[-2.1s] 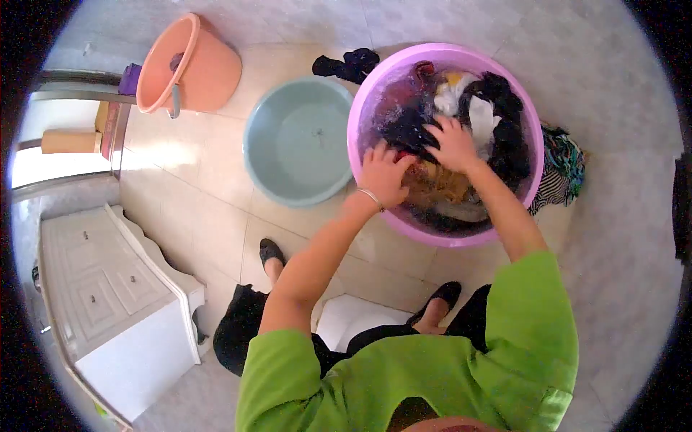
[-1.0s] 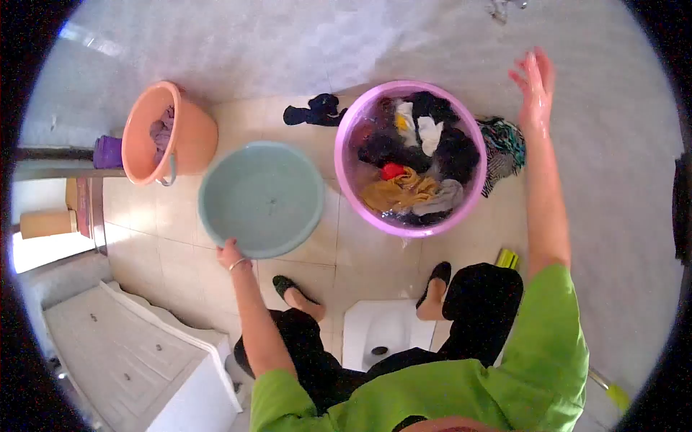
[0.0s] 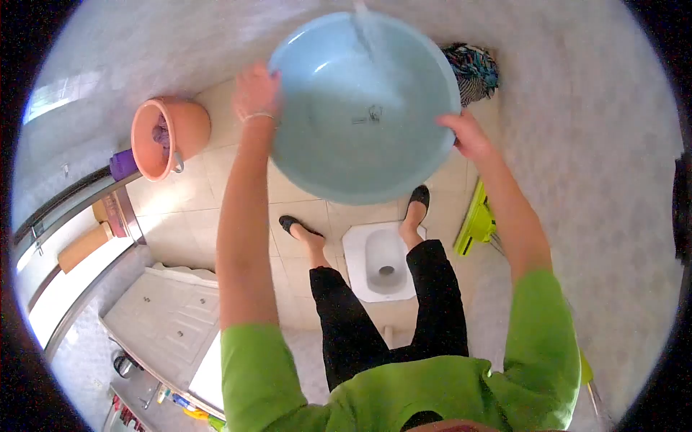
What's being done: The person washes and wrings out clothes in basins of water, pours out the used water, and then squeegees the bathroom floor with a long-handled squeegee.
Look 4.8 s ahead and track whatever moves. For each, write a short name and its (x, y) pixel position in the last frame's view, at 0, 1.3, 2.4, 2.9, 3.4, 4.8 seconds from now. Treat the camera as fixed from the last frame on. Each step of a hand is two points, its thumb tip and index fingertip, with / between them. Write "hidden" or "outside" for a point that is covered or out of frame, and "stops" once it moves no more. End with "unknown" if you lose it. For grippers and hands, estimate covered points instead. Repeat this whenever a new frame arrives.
light blue plastic basin: (363, 108) (365, 80) (376, 97) hidden hidden (238, 153)
left hand: (291, 70)/(268, 67) (432, 111)/(426, 87) (327, 59)/(320, 59) unknown
right hand: (439, 117)/(433, 109) (441, 100)/(435, 94) (434, 43)/(439, 29) unknown

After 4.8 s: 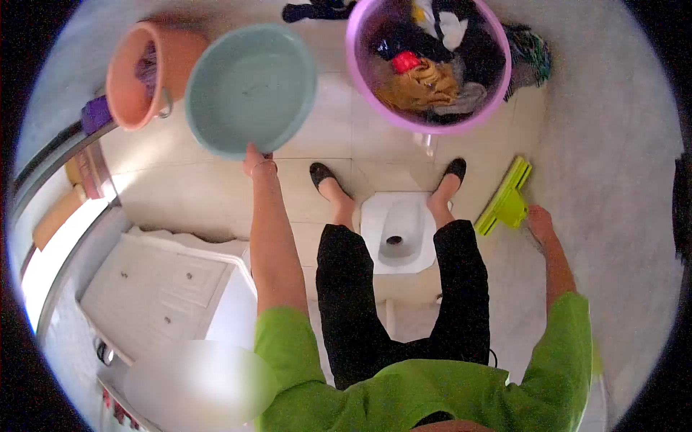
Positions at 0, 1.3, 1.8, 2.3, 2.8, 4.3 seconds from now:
green long-handled squeegee: (536, 235) (590, 326) outside (212, 408) (125, 295) (453, 359)
left hand: (243, 140)/(250, 142) (457, 406)/(444, 375) unknown
right hand: (528, 211)/(529, 209) (581, 316)/(585, 313) (395, 412)/(398, 409) (216, 389)/(210, 386) (136, 271)/(134, 273) (409, 370)/(406, 371)

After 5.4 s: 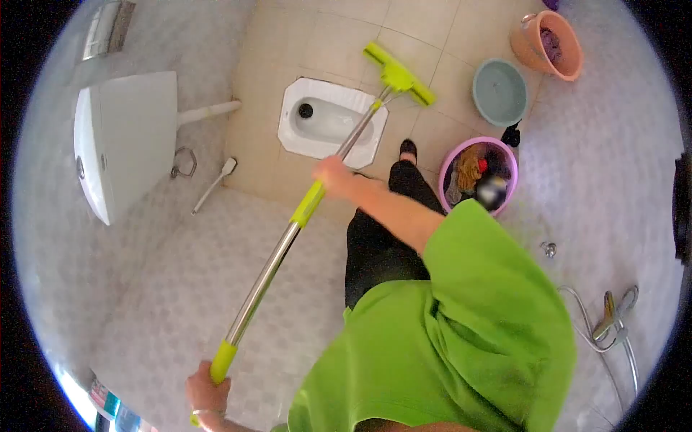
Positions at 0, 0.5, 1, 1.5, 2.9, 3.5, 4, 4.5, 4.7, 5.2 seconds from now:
green long-handled squeegee: (308, 203) (285, 229) (320, 87) (277, 239) (239, 243) (317, 288) (308, 283) (166, 339) (142, 317) (169, 274)
left hand: (228, 382)/(215, 371) (211, 404)/(194, 391) (150, 264)/(150, 218) (230, 413)/(238, 407) (278, 400)/(290, 396) outside/(425, 422) outside outside (98, 387)/(109, 396) (235, 314)/(254, 314)
right hand: (321, 181)/(320, 180) (304, 199)/(299, 194) (346, 81)/(343, 76) (297, 212)/(293, 208) (271, 192)/(266, 192) (336, 237)/(334, 242) (338, 202)/(350, 209) (221, 269)/(224, 279) (190, 276)/(188, 277) (174, 279)/(174, 274)

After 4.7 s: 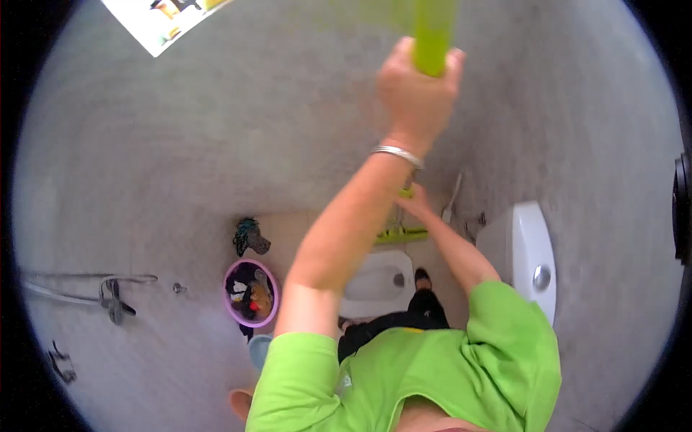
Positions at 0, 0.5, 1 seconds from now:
green long-handled squeegee: (408, 189) (440, 145) (447, 134)
left hand: (458, 62)/(430, 58) (312, 259)/(303, 256) (285, 419)/(290, 420)
right hand: (393, 200)/(398, 190) (431, 145)/(435, 145) (417, 169)/(420, 169)

